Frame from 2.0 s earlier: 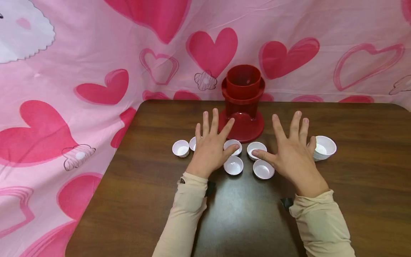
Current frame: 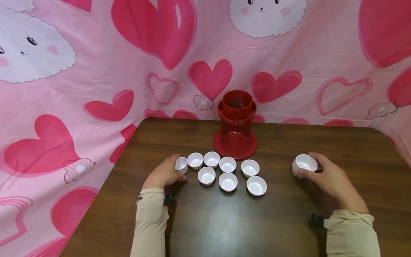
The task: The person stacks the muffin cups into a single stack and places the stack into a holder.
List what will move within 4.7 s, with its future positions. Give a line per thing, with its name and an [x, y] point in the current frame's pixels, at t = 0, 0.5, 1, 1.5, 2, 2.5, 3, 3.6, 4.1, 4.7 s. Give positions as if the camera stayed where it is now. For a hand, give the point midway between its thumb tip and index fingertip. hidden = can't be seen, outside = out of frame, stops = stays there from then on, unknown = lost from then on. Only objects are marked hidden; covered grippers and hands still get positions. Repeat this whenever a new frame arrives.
white muffin cup: [181, 165] [181, 165] [179, 162] [177, 149] [178, 143] [182, 142] [185, 141] [190, 142] [203, 145] [249, 146]
white muffin cup: [304, 166] [300, 165] [299, 165] [299, 165] [299, 164] [301, 162] [303, 165] [308, 175] stops
left hand: [181, 169] [181, 169] [179, 161] [179, 148] [178, 141] [183, 141] [185, 140] [191, 140] [204, 143] [250, 144]
right hand: [306, 164] [300, 164] [301, 161] [301, 162] [300, 162] [304, 162] [304, 167] [308, 177] stops

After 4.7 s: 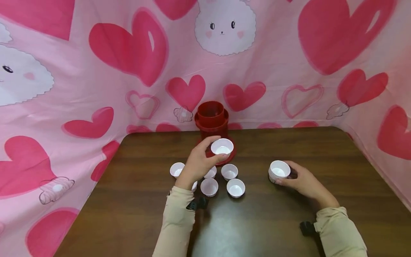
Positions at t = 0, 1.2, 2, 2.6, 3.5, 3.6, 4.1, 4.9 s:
white muffin cup: [222, 148] [271, 161] [273, 163] [282, 166] [279, 169] stops
left hand: [224, 147] [275, 162] [276, 164] [286, 167] [281, 169] [280, 170] [250, 162] [175, 169]

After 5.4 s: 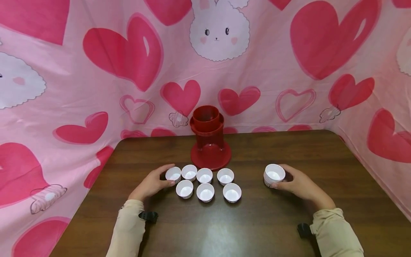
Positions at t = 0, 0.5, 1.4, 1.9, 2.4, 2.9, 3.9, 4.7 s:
white muffin cup: [173, 175] [171, 173] [168, 162] [174, 159] [192, 162] [216, 162] [263, 169] [276, 168]
left hand: [174, 175] [171, 173] [166, 161] [171, 157] [189, 161] [213, 162] [263, 169] [275, 167]

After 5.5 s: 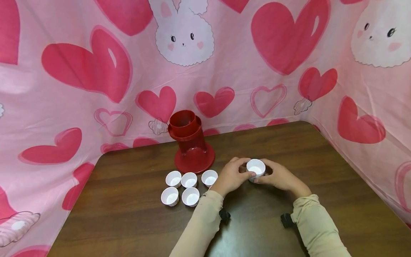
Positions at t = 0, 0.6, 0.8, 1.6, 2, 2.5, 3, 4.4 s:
white muffin cup: [170, 196] [170, 196] [170, 196] [170, 196] [168, 196] [169, 196] [167, 198] [161, 193]
left hand: [255, 169] [247, 171] [241, 172] [168, 189] [169, 199] [169, 199] [168, 202] [164, 195]

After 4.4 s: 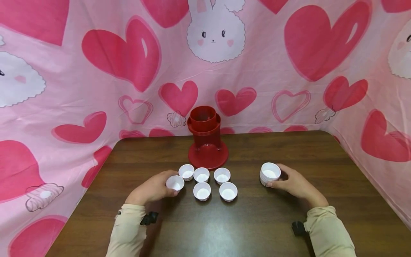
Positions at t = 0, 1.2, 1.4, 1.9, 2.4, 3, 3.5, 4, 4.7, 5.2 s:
white muffin cup: [175, 184] [178, 174] [178, 174] [186, 170] [201, 165] [224, 163] [247, 165] [262, 169] [270, 166] [270, 168]
left hand: [177, 186] [177, 175] [178, 175] [186, 171] [202, 166] [225, 163] [248, 165] [263, 169] [272, 167] [271, 170]

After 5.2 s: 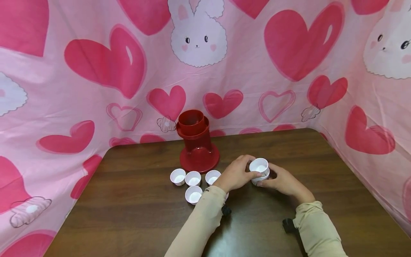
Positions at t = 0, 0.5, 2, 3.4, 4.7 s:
left hand: [260, 169] [261, 170] [255, 178] [178, 176] [178, 179]

